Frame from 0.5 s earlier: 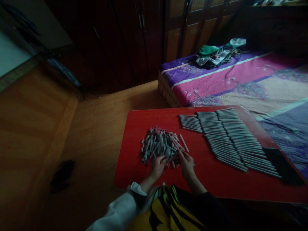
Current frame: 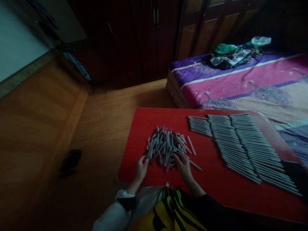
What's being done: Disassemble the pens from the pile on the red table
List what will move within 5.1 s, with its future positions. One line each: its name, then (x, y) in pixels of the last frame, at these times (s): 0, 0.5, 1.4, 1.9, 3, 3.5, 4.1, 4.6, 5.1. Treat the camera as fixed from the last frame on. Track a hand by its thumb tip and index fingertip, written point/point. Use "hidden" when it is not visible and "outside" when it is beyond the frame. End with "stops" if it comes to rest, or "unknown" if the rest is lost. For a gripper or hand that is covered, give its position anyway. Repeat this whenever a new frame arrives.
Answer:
grey pen: (190, 161) (183, 154) (184, 156) (183, 156) (178, 155) (173, 161) (170, 162) (165, 162) (162, 160)
translucent white pen barrel: (147, 156) (132, 159) (129, 159) (129, 159) (132, 162) stops
left hand: (148, 160)/(149, 159) (134, 167)/(131, 166) (124, 159)/(122, 159) (131, 160)/(127, 159) (160, 155)/(161, 154) (171, 152)/(171, 152) (168, 152)/(167, 151) (164, 151)/(163, 149) (166, 159)/(165, 157)
right hand: (174, 154)/(173, 153) (191, 160)/(192, 158) (192, 160)/(192, 160) (192, 160)/(192, 159) (183, 156)/(181, 154) (174, 167)/(173, 170) (174, 169)/(170, 167) unknown

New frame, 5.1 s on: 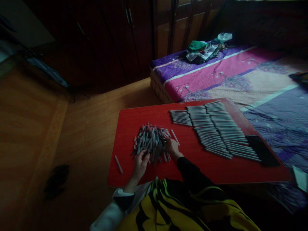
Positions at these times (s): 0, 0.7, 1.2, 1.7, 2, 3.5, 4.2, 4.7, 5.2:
grey pen: (146, 155) (156, 149) (160, 151) (160, 152) (159, 154) (159, 153) (160, 156) (158, 158) (158, 158)
left hand: (149, 154)/(149, 152) (154, 153)/(154, 151) (159, 155)/(160, 153) (159, 157)/(162, 154) (159, 157)/(163, 154) (158, 156)/(162, 154) (158, 159)/(163, 158) stops
right hand: (166, 143)/(164, 140) (160, 149)/(157, 149) (165, 149)/(164, 148) (164, 150)/(163, 151) (163, 151)/(162, 152) (164, 150)/(162, 153) (163, 153)/(163, 159) (162, 156)/(161, 158) (162, 155)/(162, 160)

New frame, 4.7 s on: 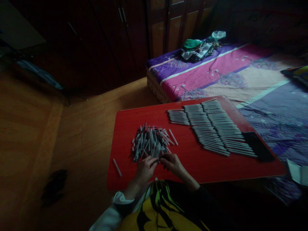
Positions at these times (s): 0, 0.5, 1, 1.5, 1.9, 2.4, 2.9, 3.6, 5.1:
grey pen: (157, 160) (157, 160) (156, 160) (149, 163) (150, 154) (151, 153) (153, 153) (155, 155) (172, 156)
left hand: (157, 162)/(160, 160) (157, 163)/(160, 160) (157, 163)/(161, 160) (148, 149)/(147, 149) (140, 144)/(140, 143) (141, 145)/(141, 143) (144, 145)/(144, 146) (150, 149)/(149, 150) (143, 166)/(140, 164)
right hand: (160, 158)/(159, 159) (160, 156)/(160, 162) (160, 155)/(160, 162) (163, 150)/(163, 150) (160, 158)/(159, 157) (159, 159)/(158, 157) (159, 159)/(158, 158) (159, 160)/(159, 159) (173, 141)/(174, 141)

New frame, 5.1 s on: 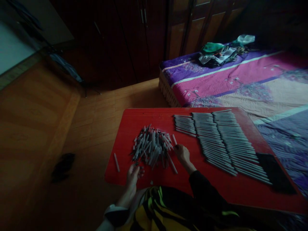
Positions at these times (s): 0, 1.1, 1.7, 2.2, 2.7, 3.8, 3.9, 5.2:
grey pen: (172, 163) (170, 161) (170, 161) (163, 166) (158, 159) (152, 165) (153, 167) (150, 167)
left hand: (140, 166)/(138, 164) (119, 160)/(117, 162) unknown
right hand: (175, 147)/(176, 148) (171, 161)/(170, 164) (170, 162)/(170, 164) (163, 160)/(163, 163) (159, 156)/(158, 159) (155, 172)/(154, 175) (157, 179)/(156, 182) (158, 177)/(157, 182)

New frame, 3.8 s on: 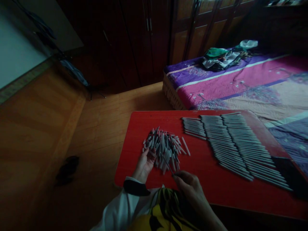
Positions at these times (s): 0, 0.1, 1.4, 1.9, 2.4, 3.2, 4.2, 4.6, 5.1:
grey pen: (168, 167) (170, 169) (164, 169) (150, 163) (149, 163) (174, 162) (173, 163) (170, 161) (169, 162)
left hand: (149, 149)/(149, 146) (152, 148)/(153, 146) (158, 155)/(158, 156) unknown
right hand: (173, 174)/(171, 177) (176, 182)/(174, 185) (174, 179)/(173, 185) (156, 165)/(156, 165) (154, 163)/(154, 164) (185, 173)/(183, 167) (183, 170)/(179, 168) (179, 168)/(177, 166) (178, 165)/(176, 169)

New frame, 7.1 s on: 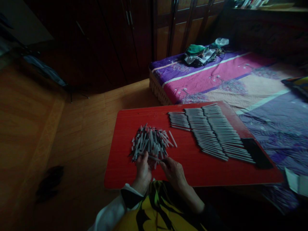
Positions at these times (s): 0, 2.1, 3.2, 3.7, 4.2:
left hand: (149, 151)/(149, 152) (146, 157)/(147, 156) (144, 156)/(144, 155) stops

